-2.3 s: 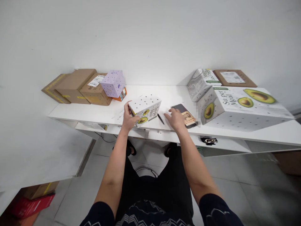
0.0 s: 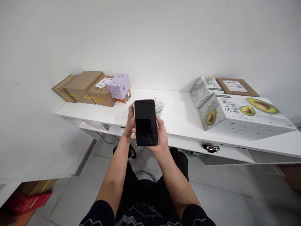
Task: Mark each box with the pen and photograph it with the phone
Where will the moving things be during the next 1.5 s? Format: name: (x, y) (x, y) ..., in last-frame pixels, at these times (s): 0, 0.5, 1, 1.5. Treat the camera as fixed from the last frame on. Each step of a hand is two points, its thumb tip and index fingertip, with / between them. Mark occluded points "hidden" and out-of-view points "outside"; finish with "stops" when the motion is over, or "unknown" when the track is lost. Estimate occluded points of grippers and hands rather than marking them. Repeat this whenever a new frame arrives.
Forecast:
small white avocado-print box: hidden (158, 106) (148, 112) (137, 96)
smartphone in a case: (146, 122) (149, 122) (187, 116) (186, 117)
right hand: (154, 116)/(137, 115) (157, 115)/(139, 115) (184, 121)/(189, 116) (183, 122)/(189, 118)

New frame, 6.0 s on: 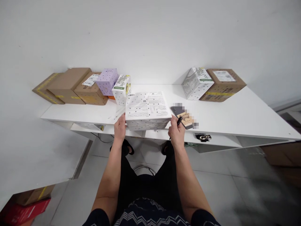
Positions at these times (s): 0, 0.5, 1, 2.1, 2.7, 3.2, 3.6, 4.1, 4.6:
black pen: hidden (175, 127) (172, 128) (179, 101) (157, 93) (154, 94) (154, 94) (193, 108) (169, 121)
left hand: (122, 115)/(125, 114) (128, 122)/(128, 115) (129, 126)/(126, 119) (141, 118)/(139, 111) stops

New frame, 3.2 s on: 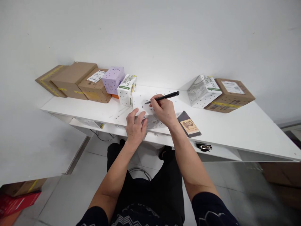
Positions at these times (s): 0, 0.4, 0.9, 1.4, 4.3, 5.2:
smartphone in a case: (189, 124) (189, 124) (189, 124) (189, 124) (149, 127) (149, 126)
black pen: (163, 97) (163, 97) (201, 116) (171, 127) (171, 120) (171, 120)
right hand: (151, 99)/(151, 105) (152, 99)/(151, 105) (195, 111)/(193, 105) (173, 121)/(169, 118) (159, 117)/(141, 116) (159, 116)/(141, 114)

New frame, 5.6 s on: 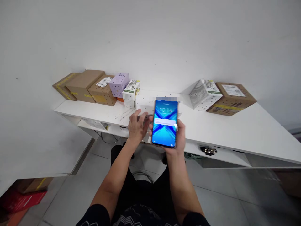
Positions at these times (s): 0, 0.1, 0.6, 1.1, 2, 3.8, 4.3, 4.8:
large white avocado-print box: (150, 108) (157, 112) (152, 100) (144, 88) (146, 88) stops
small white Super Meal avocado box: (205, 95) (205, 95) (205, 95) (205, 95) (201, 91) (151, 121) (157, 121) (153, 114)
smartphone in a case: (165, 124) (185, 125) (193, 125) (194, 121) (197, 129) stops
left hand: (147, 120)/(146, 113) (147, 120)/(146, 114) (155, 108)/(153, 106) (154, 90)/(156, 88) (155, 124)/(155, 118) (130, 119)/(133, 116) (136, 115)/(137, 112) (136, 111)/(138, 108)
right hand: (177, 119)/(160, 114) (197, 122)/(179, 116) (190, 129)/(197, 125) (189, 125)/(196, 123) (201, 97)/(215, 92) (173, 123)/(162, 119) (172, 118)/(167, 118) (165, 116)/(161, 114)

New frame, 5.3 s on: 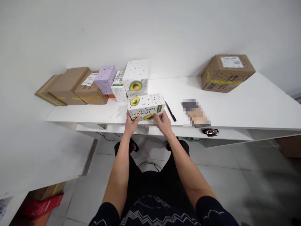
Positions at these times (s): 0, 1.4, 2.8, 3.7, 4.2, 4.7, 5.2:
black pen: (171, 112) (171, 112) (152, 104) (148, 104) (149, 104) (176, 105) (163, 119)
left hand: (140, 116)/(131, 107) (134, 113)/(131, 107) (138, 114)/(135, 108) stops
right hand: (156, 114)/(156, 108) (159, 112)/(158, 111) (149, 99)/(146, 101) (143, 106)/(144, 109) (143, 105)/(145, 109) (171, 106)/(174, 109) (170, 111)/(168, 112)

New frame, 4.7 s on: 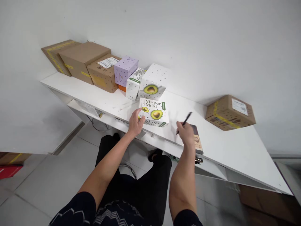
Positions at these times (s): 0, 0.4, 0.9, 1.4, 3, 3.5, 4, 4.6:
smartphone in a case: (197, 140) (197, 140) (192, 134) (190, 145) (149, 133) (149, 134) (158, 134) (190, 131)
black pen: (184, 122) (166, 130) stops
right hand: (177, 121)/(178, 125) (173, 125)/(170, 125) (185, 135)/(197, 134) (197, 146)/(187, 138) (158, 128)/(143, 122) (159, 128)/(142, 120) (168, 130)/(154, 124) (185, 133)/(192, 131)

